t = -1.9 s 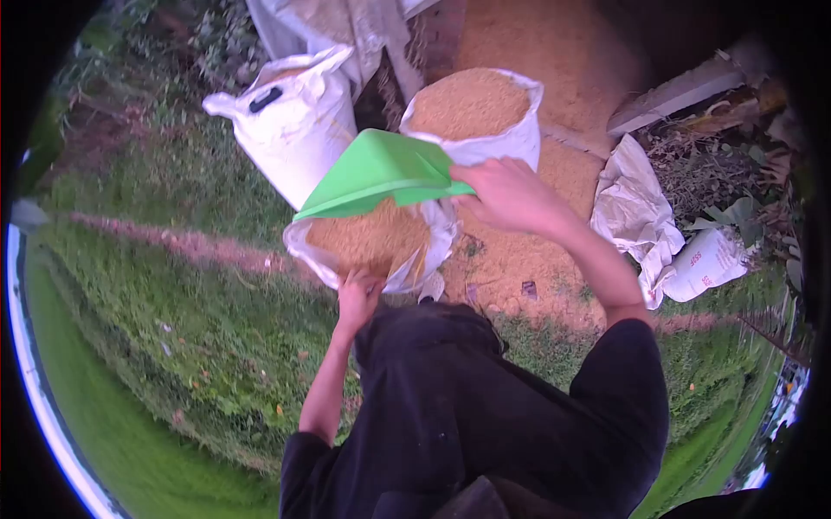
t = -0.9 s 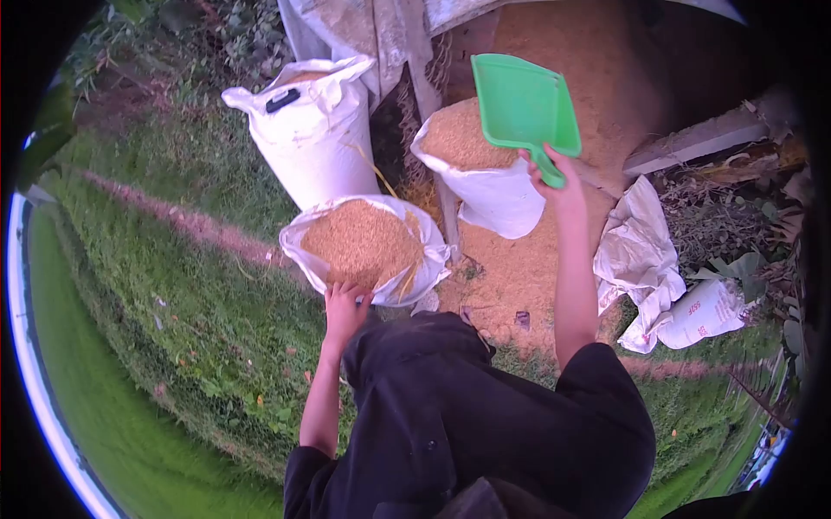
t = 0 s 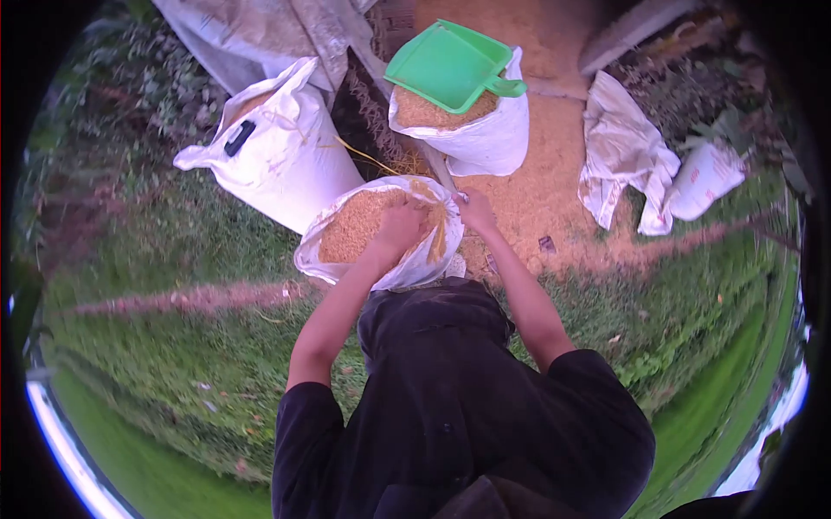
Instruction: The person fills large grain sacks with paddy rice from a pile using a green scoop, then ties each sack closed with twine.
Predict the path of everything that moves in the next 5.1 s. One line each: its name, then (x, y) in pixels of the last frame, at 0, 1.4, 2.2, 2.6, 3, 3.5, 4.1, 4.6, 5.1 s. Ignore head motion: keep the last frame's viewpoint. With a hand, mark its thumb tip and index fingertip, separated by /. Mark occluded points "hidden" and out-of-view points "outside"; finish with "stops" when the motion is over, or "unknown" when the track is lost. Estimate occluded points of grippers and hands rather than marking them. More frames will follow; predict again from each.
white sack of paddy rice: (377, 234) (400, 245) (402, 251) (406, 264) (403, 259) (408, 251) (399, 248) (409, 249) (395, 242)
left hand: (428, 225)/(427, 211) (379, 198)/(376, 195) (404, 205)/(402, 199) (411, 205)/(409, 204) (391, 212)/(404, 198) (399, 203)/(399, 197) (427, 247)/(430, 224) (442, 243)/(452, 230) (435, 246)/(441, 235)
right hand: (449, 197)/(456, 200) (446, 253)/(452, 268) (447, 222)/(457, 230) (466, 231)/(471, 237) (468, 228)/(469, 233) (458, 236)/(474, 227) (461, 216)/(472, 208) (473, 218)/(477, 221) (456, 229)/(452, 238)

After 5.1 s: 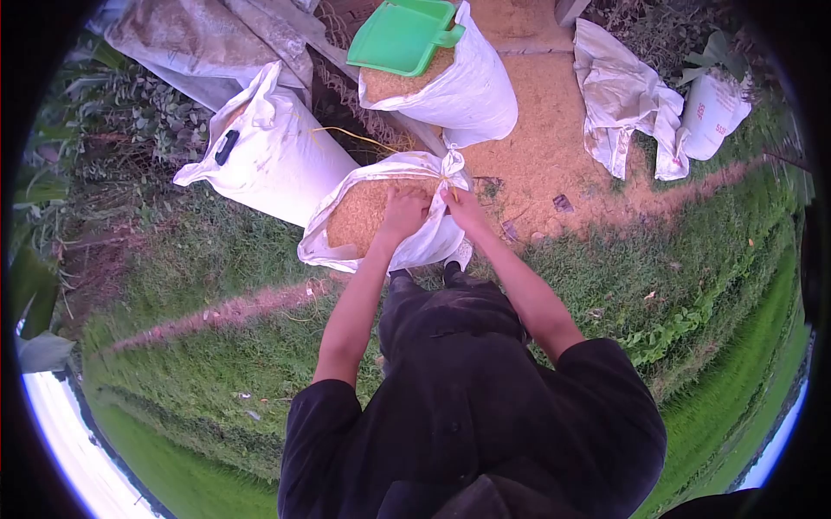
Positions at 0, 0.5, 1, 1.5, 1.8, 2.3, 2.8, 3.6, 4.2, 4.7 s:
white sack of paddy rice: (384, 214) (383, 217) (392, 232) (382, 218) (380, 219) (379, 228) (361, 235) (388, 227) stops
yellow twine: (367, 140) (367, 140) (367, 140) (367, 140) (367, 140) (367, 140) (355, 153) (514, 265) (507, 320) (533, 281)
long metal sack needle: hidden hidden hidden hidden hidden hidden (263, 112) (574, 251) (591, 322) (610, 288)
left hand: (424, 211)/(429, 199) (299, 236)/(286, 231) (321, 252)/(324, 258) (310, 244)/(312, 248) (311, 252)/(312, 252) (322, 271)/(321, 272) (319, 264)/(313, 266) (449, 211)/(442, 207) (454, 236)/(444, 232) (437, 217)/(431, 214)
right hand: (444, 191)/(444, 201) (427, 161)/(443, 169) (460, 182)/(471, 183) (452, 171)/(467, 171) (449, 166)/(467, 170) (342, 116)/(350, 111) (264, 118)/(268, 118) (571, 278)/(555, 283) (578, 354)/(566, 364) (606, 321)/(593, 321)

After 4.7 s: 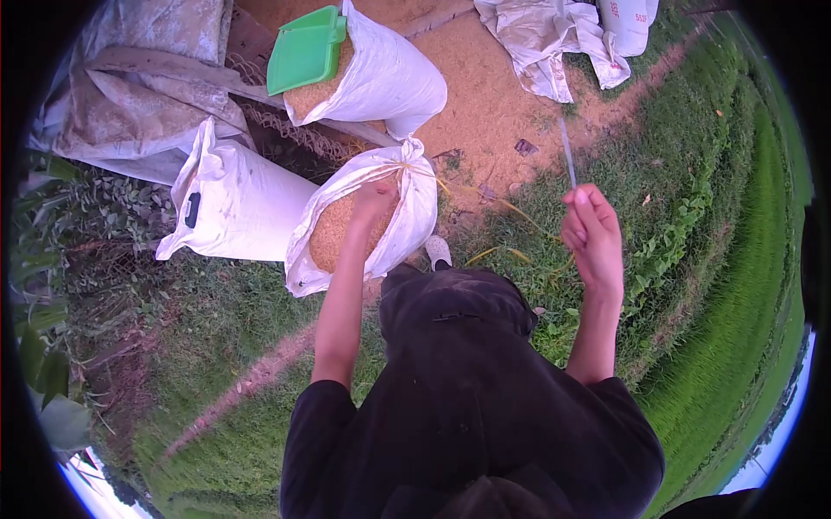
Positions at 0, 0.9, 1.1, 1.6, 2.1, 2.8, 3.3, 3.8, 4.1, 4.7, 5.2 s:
white sack of paddy rice: (362, 218) (354, 217) (354, 218) (360, 217) (362, 230) (367, 225) (368, 223) (364, 212) (348, 206) (348, 217) (348, 217)
yellow twine: (513, 211) (464, 171) (461, 173) (451, 172) (446, 184) (442, 163) (463, 170) (457, 172) (377, 158) (366, 164) (369, 162)
long metal sack needle: (569, 158) (412, 199) (403, 197) (397, 196) (396, 205) (390, 194) (388, 190) (350, 159) (292, 120) (234, 150) (237, 153)
left hand: (396, 190)/(391, 191) (397, 199)/(391, 200) (399, 200)/(394, 200) (356, 181)/(355, 176) (360, 194)/(359, 190) (373, 180)/(369, 183) (372, 178)/(367, 181) (351, 158)/(347, 162) (311, 120)/(311, 123) (230, 147)/(238, 146) (263, 154)/(272, 148)
right hand: (584, 193)/(571, 199) (424, 204)/(426, 204) (409, 197)/(411, 197) (398, 192)/(398, 196) (400, 204)/(399, 209) (407, 202)/(403, 200) (397, 196)/(406, 198) (419, 209)/(423, 183) (370, 235)/(362, 214) (288, 154)/(298, 159) (314, 131)/(317, 123)

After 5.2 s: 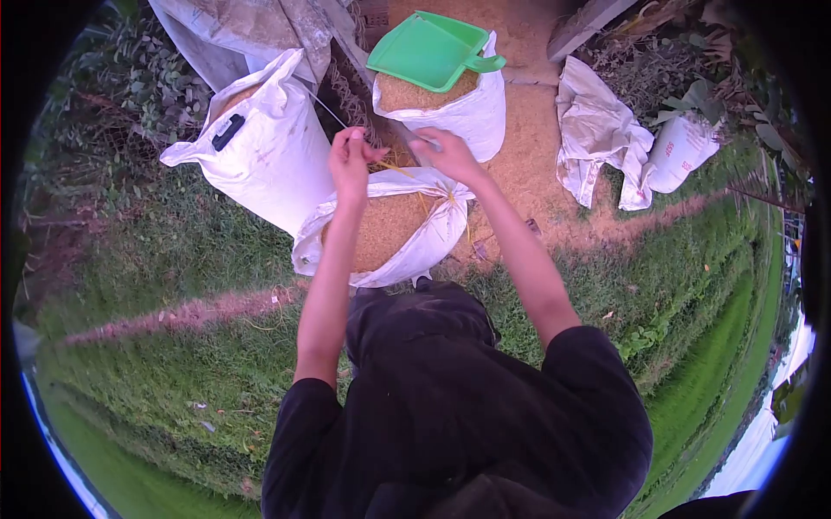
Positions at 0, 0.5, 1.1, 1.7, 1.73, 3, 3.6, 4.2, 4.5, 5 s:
yellow twine: (413, 180) (357, 200) (351, 218) (456, 255) (438, 258) (428, 206) (416, 203) (418, 205) (420, 210) (415, 213)
long metal sack needle: (330, 112) (276, 173) (265, 173) (559, 219) (565, 227) (422, 242) (408, 227) (409, 242) (403, 242) (396, 238)
left hand: (356, 132)/(367, 131) (280, 174)/(287, 174) (270, 194)/(279, 192) (509, 283)/(502, 272) (503, 283)/(497, 270) (410, 233)/(405, 231) (379, 188)/(377, 183) (394, 194)/(391, 191) (391, 202)/(386, 201) (390, 212)/(384, 212)
right hand: (416, 142)/(416, 133) (461, 192)/(468, 211) (465, 196)/(467, 213) (530, 249)/(504, 253) (542, 250)/(517, 253) (432, 259)/(432, 258) (412, 230)/(413, 229) (416, 241)/(415, 242) (413, 243)/(408, 244) (405, 242)/(402, 244)

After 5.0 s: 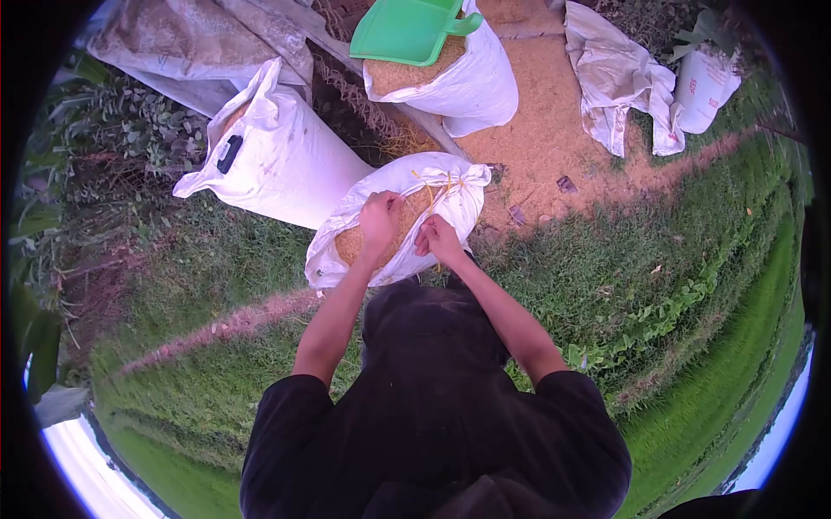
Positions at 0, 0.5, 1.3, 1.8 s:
yellow twine: (430, 193) (428, 192) (444, 179) (432, 169)
long metal sack needle: (414, 222) (418, 203) (400, 168) (379, 142)
left hand: (401, 198)/(396, 199) (407, 187)/(402, 194) (402, 173)/(397, 170) (386, 147)/(384, 150)
right hand: (424, 225)/(421, 227) (432, 227)/(439, 216) (421, 222)/(424, 201) (464, 164)/(480, 157)

